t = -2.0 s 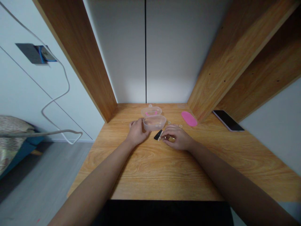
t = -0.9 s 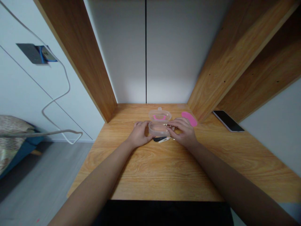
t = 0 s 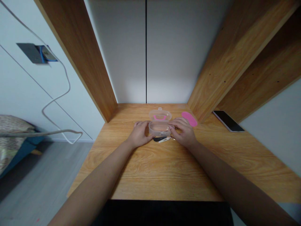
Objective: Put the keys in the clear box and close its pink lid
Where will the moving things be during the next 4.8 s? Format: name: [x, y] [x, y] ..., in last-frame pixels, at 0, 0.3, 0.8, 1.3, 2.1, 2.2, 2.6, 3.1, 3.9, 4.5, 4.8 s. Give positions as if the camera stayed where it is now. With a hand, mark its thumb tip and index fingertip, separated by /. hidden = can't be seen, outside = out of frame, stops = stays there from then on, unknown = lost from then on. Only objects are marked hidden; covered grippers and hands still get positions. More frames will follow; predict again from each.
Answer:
black hair clip: [159, 139] [159, 139] [159, 139] [158, 141] [157, 141] [157, 142] [156, 142] [161, 135] [171, 123] [166, 121] [167, 123]
small metal hair clip: [163, 132] [163, 132] [159, 128] [158, 129] [159, 128] [159, 128] [159, 128] [159, 129] hidden hidden hidden
right hand: [171, 127]/[168, 125] [171, 127]/[168, 126] [166, 135]/[163, 135] [162, 142]/[156, 140] [160, 144]/[153, 141] [160, 144]/[153, 141] [159, 144]/[152, 142] [160, 142]/[152, 140] [173, 127]/[170, 120] [173, 126]/[167, 122] [172, 125]/[168, 123]

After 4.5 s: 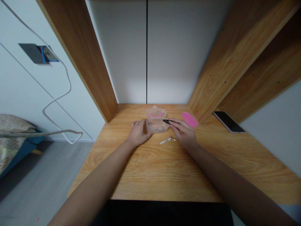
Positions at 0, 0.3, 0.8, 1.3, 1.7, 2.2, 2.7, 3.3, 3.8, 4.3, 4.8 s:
black hair clip: [167, 121] [168, 124] [166, 126] [163, 125] [160, 127] [158, 126] [158, 126] [158, 126] stops
long silver hair clip: [166, 141] [166, 141] [166, 141] [166, 141] [166, 141] [166, 141] [163, 141] [161, 142] [162, 129] [160, 127] [158, 127]
right hand: [173, 127]/[168, 122] [172, 126]/[168, 124] [172, 124]/[170, 124] [171, 126]/[170, 125] [172, 125]/[169, 123] [175, 125]/[170, 128] [169, 130]/[164, 131] [164, 141]/[160, 139] [167, 133]/[161, 130] [171, 126]/[166, 124] [171, 129]/[168, 128]

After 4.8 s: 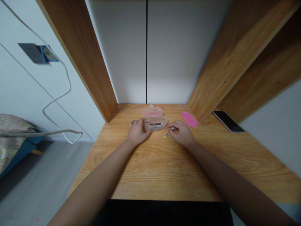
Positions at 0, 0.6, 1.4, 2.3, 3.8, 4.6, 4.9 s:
small gold hair clip: [167, 134] [166, 134] [162, 136] [159, 135] stops
right hand: [170, 129]/[167, 128] [164, 136]/[164, 133] [166, 136]/[164, 135] [165, 138]/[161, 137] [160, 137]/[161, 137] stops

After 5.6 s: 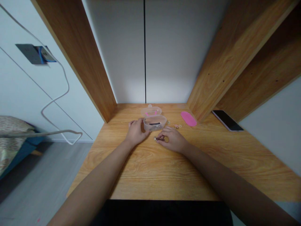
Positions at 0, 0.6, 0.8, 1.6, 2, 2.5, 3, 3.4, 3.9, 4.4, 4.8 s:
clear plastic box with hinged lid: [155, 123] [155, 123] [156, 124] [160, 128] [160, 128] [158, 125] [155, 123] [155, 123] [157, 126] stops
pink oval lid: [189, 119] [189, 119] [189, 119] [189, 119] [189, 119] [189, 119] [188, 118] [182, 114] [160, 119] [157, 122] [157, 122]
black hair clip: [155, 124] [155, 124] [156, 125] [161, 129] [160, 130] [157, 127] [155, 125] [155, 125] [155, 127] hidden hidden
small gold hair clip: [159, 139] [160, 134] [163, 129] [166, 124] [163, 129] [159, 125] [157, 123] [157, 124] hidden hidden hidden
left hand: [150, 131]/[146, 120] [151, 131]/[147, 120] [152, 132]/[148, 121] [154, 136]/[152, 124] [154, 136]/[152, 124] [152, 133]/[149, 121] [150, 131]/[146, 120] [151, 131]/[147, 120] [152, 133]/[149, 122] [152, 133]/[149, 122] [154, 132]/[151, 117]
right hand: [158, 140]/[159, 140] [159, 136]/[159, 135] [163, 130]/[163, 129] [167, 126]/[166, 124] [167, 126]/[167, 122] [180, 124]/[176, 116] [180, 124]/[181, 122] [178, 123]/[177, 118] [169, 131]/[159, 126] [167, 135]/[157, 129] [166, 135]/[157, 129]

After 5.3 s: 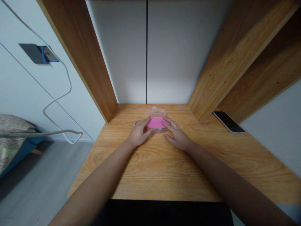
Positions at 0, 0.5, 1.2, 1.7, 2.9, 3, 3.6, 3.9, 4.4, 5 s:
left hand: [154, 129]/[152, 118] [152, 127]/[151, 119] [147, 123]/[148, 120] [145, 124]/[147, 121] [143, 125]/[145, 122] [144, 125]/[147, 123] [155, 133]/[152, 121] [156, 134]/[151, 120] [156, 134]/[152, 121] [153, 129]/[154, 119]
right hand: [165, 134]/[161, 122] [166, 132]/[161, 123] [166, 132]/[163, 120] [165, 132]/[163, 120] [164, 134]/[162, 121] [164, 134]/[162, 121] [166, 133]/[161, 128] stops

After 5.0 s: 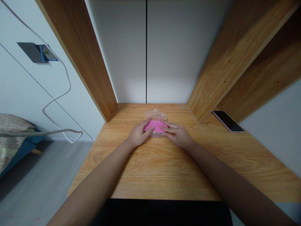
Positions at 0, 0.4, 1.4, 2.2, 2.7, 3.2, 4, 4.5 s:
right hand: [164, 134]/[159, 127] [164, 134]/[159, 127] [179, 127]/[175, 116] [182, 123]/[179, 116] [178, 125]/[173, 115] [176, 128]/[169, 119] [174, 129]/[166, 127] [175, 127]/[166, 122]

